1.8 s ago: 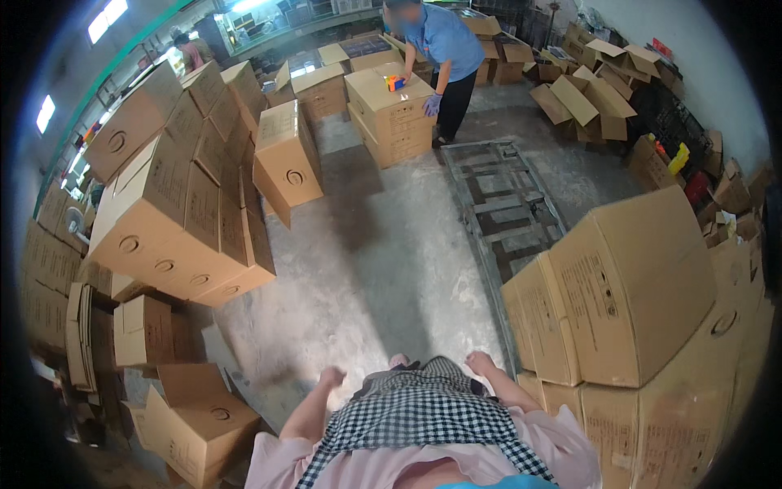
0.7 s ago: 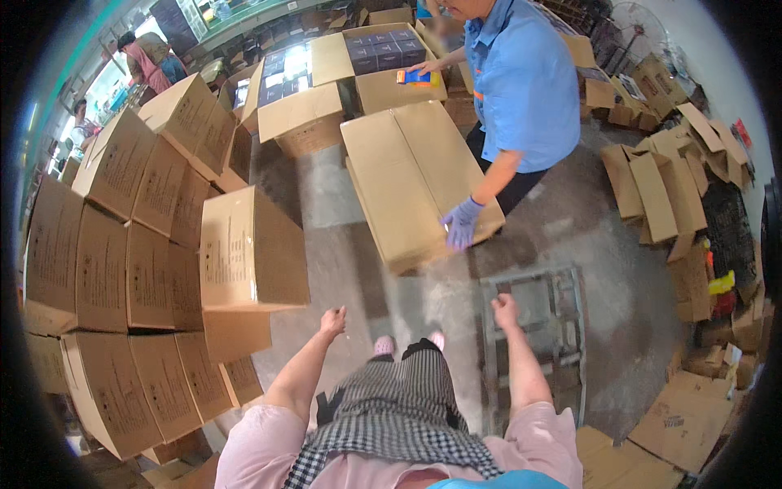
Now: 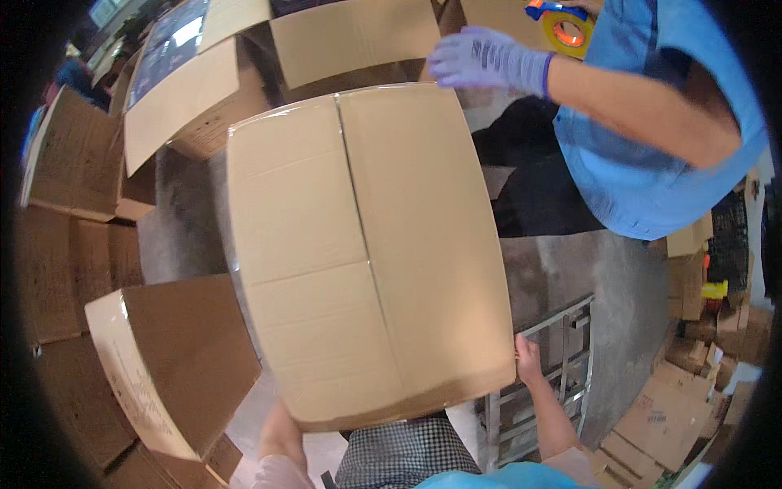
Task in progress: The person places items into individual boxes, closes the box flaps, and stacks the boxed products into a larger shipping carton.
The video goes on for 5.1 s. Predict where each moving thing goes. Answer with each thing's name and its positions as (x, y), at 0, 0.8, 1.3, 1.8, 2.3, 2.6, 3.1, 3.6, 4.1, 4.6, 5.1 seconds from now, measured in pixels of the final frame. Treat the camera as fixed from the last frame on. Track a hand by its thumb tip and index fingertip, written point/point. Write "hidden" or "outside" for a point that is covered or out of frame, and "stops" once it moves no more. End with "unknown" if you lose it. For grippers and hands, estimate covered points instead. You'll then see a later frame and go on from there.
large taped brown shipping carton: (369, 254) (359, 337) (400, 449) outside hidden hidden hidden hidden hidden hidden hidden
left hand: (293, 350)/(312, 351) (274, 286)/(297, 286) (572, 438)/(548, 406) unknown
right hand: (519, 326)/(509, 333) (594, 264)/(541, 246) outside unknown

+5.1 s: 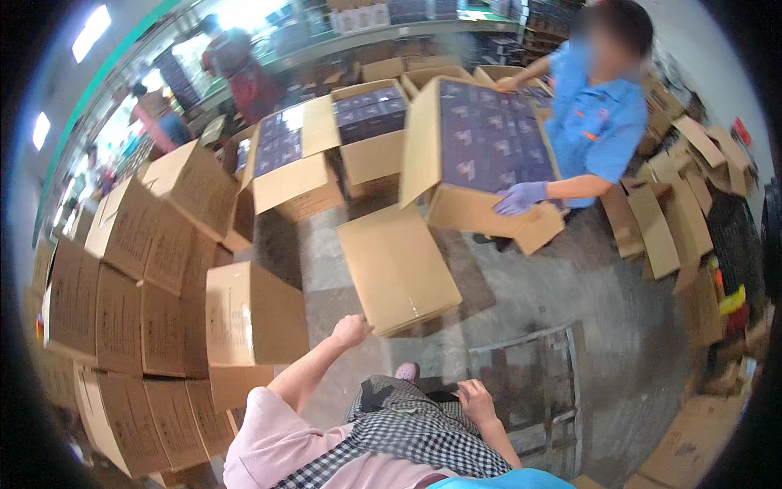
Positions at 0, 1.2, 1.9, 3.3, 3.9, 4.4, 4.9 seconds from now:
left hand: (377, 331)/(368, 323) (527, 358)/(527, 343) (580, 255)/(573, 251) (591, 114)/(587, 114) (602, 123)/(598, 118) stops
right hand: (460, 392)/(462, 384) (509, 468)/(504, 468) (611, 319)/(608, 320) (633, 183)/(633, 189) (644, 145)/(644, 148) (643, 136)/(643, 138) (632, 123)/(632, 124)

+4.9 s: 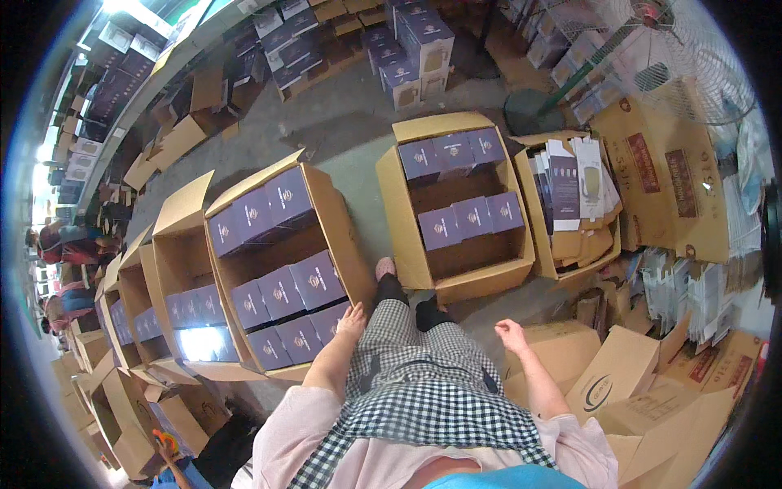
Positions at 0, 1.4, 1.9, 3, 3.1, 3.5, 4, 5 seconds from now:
left hand: (361, 326)/(363, 315) (250, 118)/(250, 124) (205, 58)/(201, 61) (189, 31)/(183, 31) (187, 13)/(182, 15) outside outside outside
right hand: (496, 328)/(498, 325) (378, 71)/(381, 71) (248, 21)/(251, 20) outside outside outside outside outside

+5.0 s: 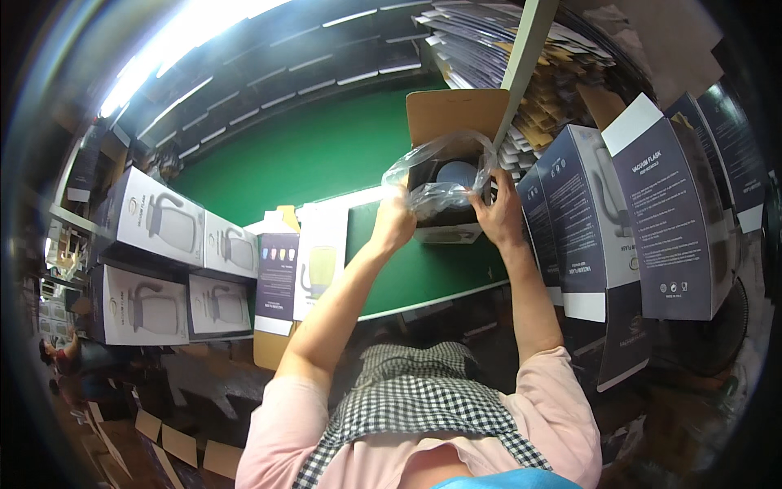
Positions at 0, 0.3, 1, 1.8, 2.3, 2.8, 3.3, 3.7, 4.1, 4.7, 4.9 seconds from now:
blue vacuum flask in plastic bag: (451, 181) (472, 167) hidden hidden hidden hidden hidden hidden hidden hidden hidden
purple and white vacuum flask box: (450, 202) (468, 198) (461, 199) (460, 199) (462, 197) (462, 199) (466, 199) (466, 198) (461, 195) (458, 145) (459, 153)
left hand: (413, 200)/(418, 171) (474, 198)/(466, 168) (418, 198)/(436, 173) (438, 213)/(436, 185) (443, 221)/(437, 184) (439, 211)/(435, 187) (444, 209)/(442, 186) (452, 194)/(442, 173) (451, 182)/(429, 163) (452, 151)/(427, 147) (393, 246)/(354, 229)
right hand: (462, 192)/(484, 172) (476, 181)/(488, 168) (501, 207)/(496, 184) (473, 228)/(487, 185) (476, 231)/(491, 178) (481, 222)/(487, 193) (465, 230)/(467, 219) (465, 227)/(464, 213) (455, 228)/(464, 207) (485, 152)/(510, 141) (478, 174)/(503, 162)

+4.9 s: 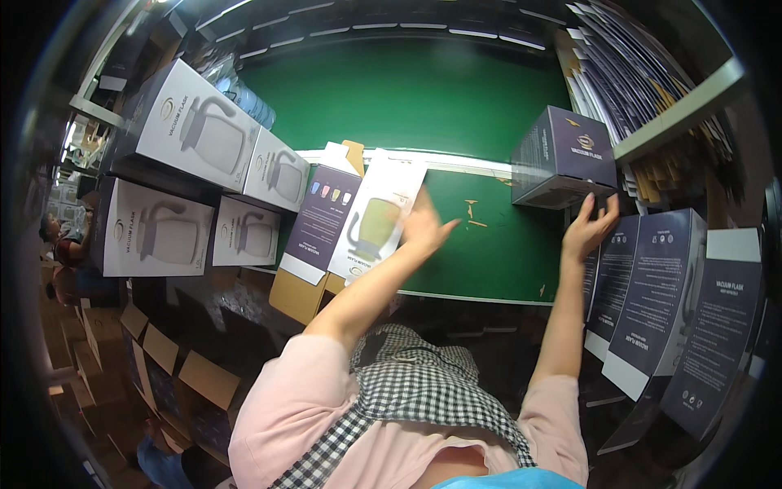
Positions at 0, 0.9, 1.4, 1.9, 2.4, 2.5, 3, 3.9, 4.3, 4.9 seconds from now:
purple and white vacuum flask box: (354, 222) (405, 328) (445, 428) (442, 338) (387, 304) (387, 305) (411, 312) (421, 321) (585, 274) (592, 227)
purple and white vacuum flask box: hidden (309, 281) (309, 281) (309, 281) (309, 281) (309, 281) (309, 281) (309, 281) (309, 281) (332, 237)
left hand: (459, 226)/(423, 193) (315, 183)/(333, 179) (461, 394)/(446, 289) (444, 294)/(410, 198) (320, 214)/(343, 195) (320, 215)/(342, 194) (356, 210)/(364, 179) (363, 246)/(354, 211) (531, 235)/(534, 220) (398, 261)/(378, 239)
right hand: (581, 194)/(607, 193) (546, 161)/(422, 109) (556, 119)/(539, 112) (441, 218)/(491, 140) (387, 260)/(387, 213) (394, 260)/(388, 215) (389, 270)/(397, 216) (472, 271)/(472, 243) (559, 291)/(573, 281) (475, 263)/(481, 256)

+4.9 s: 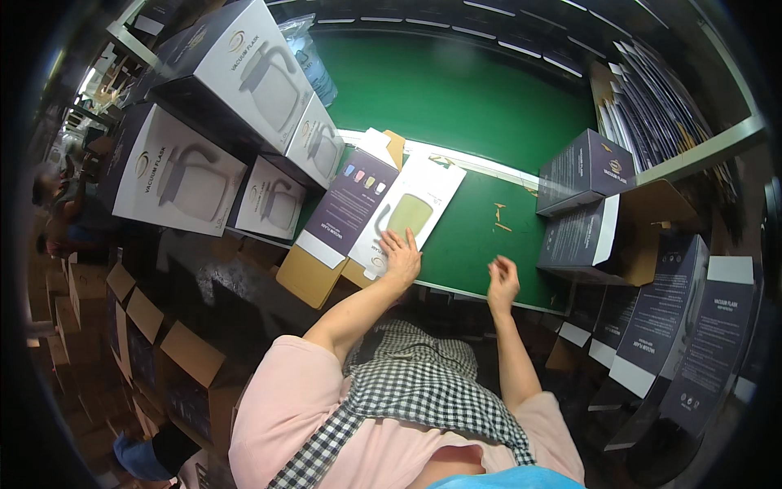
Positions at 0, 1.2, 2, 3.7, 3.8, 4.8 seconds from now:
purple and white vacuum flask box: (379, 214) outside (527, 374) (536, 144) (538, 145) (612, 189)
blue vacuum flask in plastic bag: (310, 67) (310, 67) (310, 67) (310, 67) (310, 67) (373, 85)
left hand: (418, 253)/(403, 229) (479, 351)/(493, 247) (459, 195)/(452, 165) (340, 81)/(306, 82) (332, 79)/(297, 81) (331, 59)/(335, 35)
right hand: (495, 265)/(501, 259) (592, 126)/(586, 118) (455, 208)/(531, 148) (529, 252)/(578, 253) (527, 250)/(568, 246) (517, 250)/(516, 238)

